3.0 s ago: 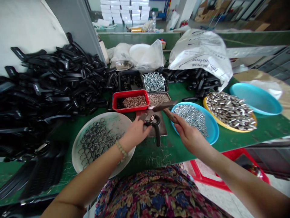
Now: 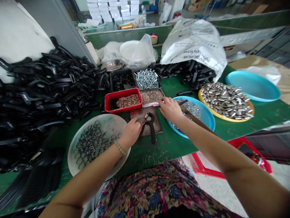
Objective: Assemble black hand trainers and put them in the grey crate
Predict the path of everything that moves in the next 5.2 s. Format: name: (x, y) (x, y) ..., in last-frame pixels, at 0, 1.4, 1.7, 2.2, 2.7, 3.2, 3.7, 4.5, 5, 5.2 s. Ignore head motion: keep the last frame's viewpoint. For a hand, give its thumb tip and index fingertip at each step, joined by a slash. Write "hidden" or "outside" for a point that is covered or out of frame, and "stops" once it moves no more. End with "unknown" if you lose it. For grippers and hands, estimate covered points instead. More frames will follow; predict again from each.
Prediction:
wooden-handled hammer: (193, 118) (193, 118) (193, 118) (193, 118) (193, 118) (193, 118) (193, 118) (193, 118) (192, 114) (184, 113)
small pink-handled awl: hidden (161, 113) (157, 120) (157, 121) (155, 119) (154, 115) (157, 122) (161, 117) stops
left hand: (144, 123)/(144, 121) (144, 122)/(143, 121) (145, 123)/(145, 121) (145, 123)/(144, 121) (144, 123)/(144, 121) (144, 123)/(144, 122) (144, 123)/(143, 121) (147, 121)/(145, 120) (146, 128)/(145, 126) (142, 135)/(141, 131)
right hand: (163, 108)/(162, 104) (165, 110)/(167, 111) (160, 118)/(160, 118) (160, 117)/(162, 119) (150, 120)/(151, 119) (150, 111)/(154, 112) (160, 119)/(164, 122) (163, 119)/(159, 115) (190, 116)/(192, 111) (184, 118)/(183, 111)

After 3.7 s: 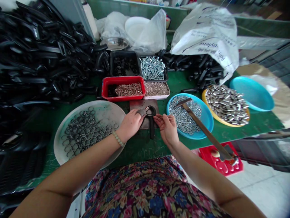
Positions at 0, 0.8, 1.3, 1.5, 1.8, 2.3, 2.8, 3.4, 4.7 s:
wooden-handled hammer: (195, 119) (195, 119) (194, 114) (189, 111) (157, 117) (190, 108) (203, 121) stops
black hand trainer: (150, 116) (150, 116) (151, 116) (149, 116) (147, 117) (145, 116) (146, 115) (154, 116) (111, 128)
small pink-handled awl: (156, 116) (162, 112) stops
left hand: (144, 116)/(144, 114) (148, 114)/(145, 113) (146, 122)/(145, 120) (141, 129)/(140, 124) (138, 131)/(139, 128) (123, 95)/(121, 95) (114, 85)/(115, 86) (140, 112)/(141, 108) (106, 146)/(113, 139)
right hand: (163, 114)/(166, 118) (165, 115)/(161, 110) (191, 115)/(195, 110) (188, 117)/(186, 109) (166, 125)/(162, 113) (189, 115)/(191, 105) (153, 122)/(157, 122) (167, 118)/(163, 126) (120, 138)/(121, 126)

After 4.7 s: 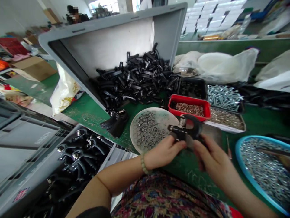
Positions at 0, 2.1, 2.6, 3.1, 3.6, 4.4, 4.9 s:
black hand trainer: (188, 131) (40, 176) hidden hidden hidden hidden hidden
silver screw: hidden hidden hidden hidden (227, 90) (225, 119) (209, 144)
small black plastic knob: hidden hidden hidden hidden (201, 89) (218, 121) (214, 149)
left hand: (179, 142)/(180, 141) (44, 173)/(57, 175) unknown
right hand: (194, 143)/(189, 135) (126, 153)/(130, 150) (181, 133)/(176, 132) (226, 94)/(224, 95) (225, 93)/(221, 93) (226, 125)/(225, 118) (216, 152)/(210, 146)

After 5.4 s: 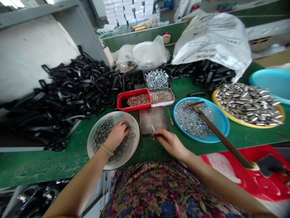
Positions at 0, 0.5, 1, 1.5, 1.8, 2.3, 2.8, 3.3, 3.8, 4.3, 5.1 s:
silver screw: (153, 129) (163, 125) (209, 123) (183, 128) (185, 124) (175, 122) (184, 118) (163, 120) hidden hidden hidden
small black plastic knob: (155, 135) (167, 131) (211, 129) (188, 134) (191, 128) (180, 127) (186, 121) (165, 126) (170, 139) (166, 136) hidden
metal ring: (126, 128) (161, 124) (210, 126) (185, 130) (187, 125) (177, 124) hidden hidden hidden hidden hidden
small silver nut: hidden hidden (188, 120) (182, 126) (181, 122) (172, 121) (168, 120) (162, 118) hidden hidden hidden
black hand trainer main handle: hidden hidden hidden hidden hidden hidden (90, 66) (153, 122) (160, 132) (157, 128) (155, 118)
left hand: (128, 129)/(127, 130) (165, 129)/(161, 122) (189, 122)/(188, 123) (185, 124)/(184, 124) (172, 117)/(179, 120) (161, 108)/(167, 103) (102, 70)/(100, 68) (164, 116)/(156, 112) (167, 140)/(162, 127) (164, 132)/(158, 123) (156, 125)/(158, 117)
right hand: (158, 137)/(153, 134) (171, 137)/(164, 130) (214, 133)/(213, 128) (192, 135)/(186, 131) (190, 128)/(186, 125) (183, 127)/(181, 124) (186, 121)/(183, 119) (170, 129)/(165, 123) (174, 139)/(169, 132) (169, 135)/(168, 129) (138, 98)/(137, 99)

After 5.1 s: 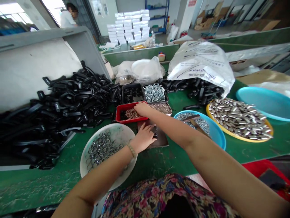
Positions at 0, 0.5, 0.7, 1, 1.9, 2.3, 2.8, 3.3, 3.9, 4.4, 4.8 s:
wooden-handled hammer: (198, 127) (198, 127) (198, 127) (198, 127) (173, 126) (209, 131) stops
black hand trainer main handle: (154, 131) (154, 132) (154, 133) (153, 132) (154, 132) (155, 127) (154, 125) (152, 127) (157, 126) (157, 126) (160, 125)
steel spring: hidden hidden hidden hidden hidden hidden (235, 114) (235, 117) (208, 113) (163, 124) (160, 119)
copper rivet: (135, 109) (149, 118) (155, 126) (154, 128) hidden hidden hidden hidden hidden hidden hidden
left hand: (155, 138)/(157, 130) (153, 138)/(153, 124) (153, 138)/(152, 126) (154, 138)/(152, 126) (154, 137)/(153, 131) (152, 119)/(157, 120) (162, 123)/(154, 119) (160, 124)/(152, 121) (166, 129)/(157, 118) (166, 129)/(161, 117) (169, 126)/(168, 123)
right hand: (137, 110)/(136, 110) (152, 117)/(149, 118) (158, 126)/(158, 127) (156, 129)/(155, 129) (175, 129)/(172, 125) (223, 118)/(218, 115) (239, 110)/(238, 112) (232, 117)/(235, 116) (211, 111)/(212, 115) (167, 123)/(169, 124) (166, 118)/(164, 115)

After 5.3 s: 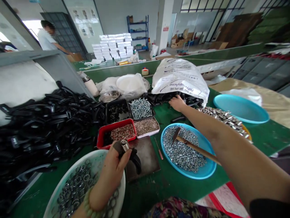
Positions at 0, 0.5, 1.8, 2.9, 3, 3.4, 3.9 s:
wooden-handled hammer: (193, 147) (193, 147) (193, 147) (193, 147) (193, 147) (181, 142) (159, 150)
black hand trainer main handle: (133, 157) (138, 174) (138, 162) (142, 161) stops
steel spring: (125, 145) (138, 150) (147, 153) stops
black curved lever handle: (174, 100) (160, 167) (133, 151) (139, 149) (139, 148) (144, 146) (140, 149)
copper rivet: hidden hidden (124, 127) (149, 148) (149, 148) hidden hidden
copper rivet: hidden hidden (119, 130) (137, 152) (138, 152) hidden hidden
left hand: (129, 150)/(130, 149) (139, 158)/(139, 156) (123, 137)/(123, 137) (137, 153)/(137, 150) (137, 152)/(137, 150) (139, 152)/(139, 151) (139, 164)/(139, 155)
right hand: (170, 103)/(170, 104) (148, 144)/(151, 154) (127, 129)/(126, 129) (149, 147)/(150, 148) (149, 148)/(149, 149) (173, 142)/(174, 134) (163, 155)/(159, 148)

